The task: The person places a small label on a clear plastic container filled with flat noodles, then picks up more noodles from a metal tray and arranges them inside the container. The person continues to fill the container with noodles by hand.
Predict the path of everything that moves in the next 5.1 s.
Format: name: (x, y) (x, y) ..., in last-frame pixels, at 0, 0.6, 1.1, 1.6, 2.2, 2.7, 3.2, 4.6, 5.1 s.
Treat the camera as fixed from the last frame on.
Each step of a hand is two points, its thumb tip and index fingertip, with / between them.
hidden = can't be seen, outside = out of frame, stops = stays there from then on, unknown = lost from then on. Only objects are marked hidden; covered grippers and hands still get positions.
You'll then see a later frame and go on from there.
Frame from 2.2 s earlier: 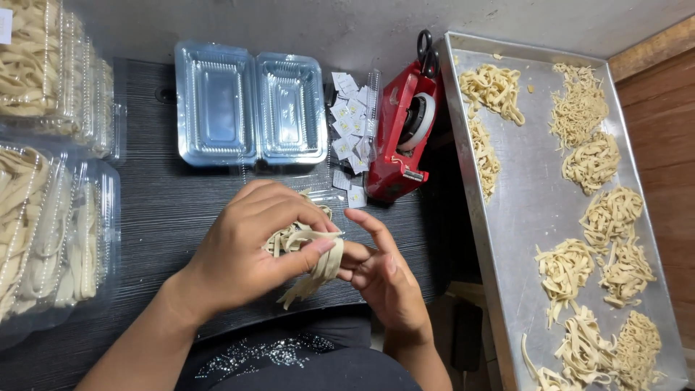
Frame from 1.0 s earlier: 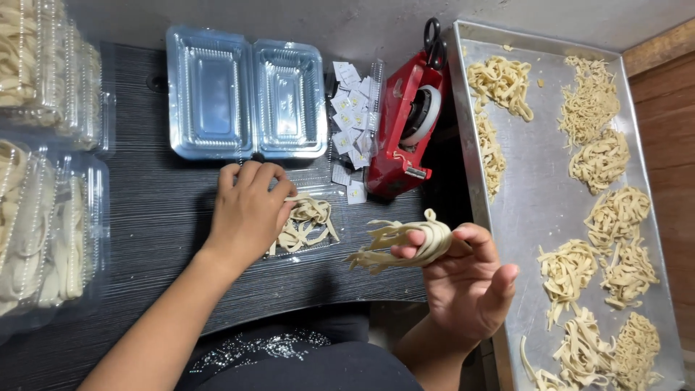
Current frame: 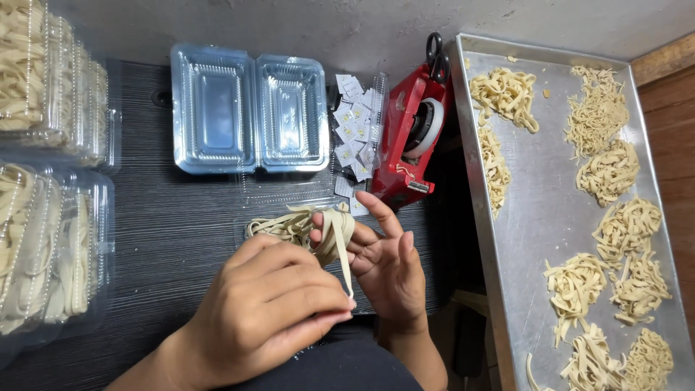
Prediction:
bundle of flat noodles: (336, 234) (333, 268) (352, 287) (359, 286) (359, 287) (362, 280) (358, 280) (420, 256) (394, 244)
left hand: (347, 307)/(344, 304) (298, 246)/(328, 223) (333, 279)/(340, 268) (338, 296)/(331, 275) (331, 266)/(323, 284) (330, 279)/(319, 275) (334, 288)/(320, 281) (292, 235)/(288, 220) (313, 228)/(313, 222)
right hand: (408, 232)/(358, 194) (437, 274)/(363, 248) (372, 284)/(360, 262) (386, 273)/(368, 261) (394, 266)/(362, 260) (399, 258)/(367, 254) (397, 257)/(364, 254) (545, 333)/(461, 274) (502, 302)/(425, 255)

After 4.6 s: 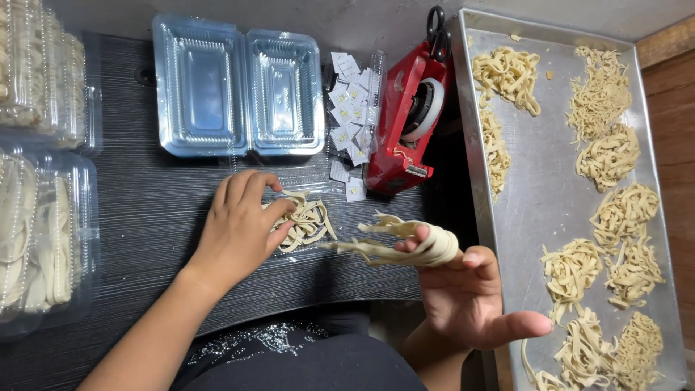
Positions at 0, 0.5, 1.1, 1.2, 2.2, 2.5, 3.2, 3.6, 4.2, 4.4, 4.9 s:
bundle of flat noodles: (421, 245) (395, 234) (358, 238) (355, 239) (326, 238) (326, 242) (412, 237) (392, 236) (333, 262) (329, 257) (349, 223)
left hand: (289, 223)/(284, 208) (310, 216)/(310, 210) (282, 219)/(286, 190) (294, 224)/(301, 197) (324, 194)/(336, 170) (317, 189)/(329, 165) (283, 227)/(278, 224) (267, 218)/(265, 156) (335, 239)/(355, 210) (344, 277)/(369, 250) (320, 272)/(319, 251)
right hand: (548, 323)/(464, 264) (505, 292)/(426, 245) (447, 270)/(378, 243) (441, 267)/(374, 243) (413, 274)/(353, 203) (420, 263)/(353, 210) (527, 279)/(459, 220) (501, 274)/(428, 223) (413, 267)/(350, 229) (395, 246)/(345, 202) (445, 252)/(383, 194)

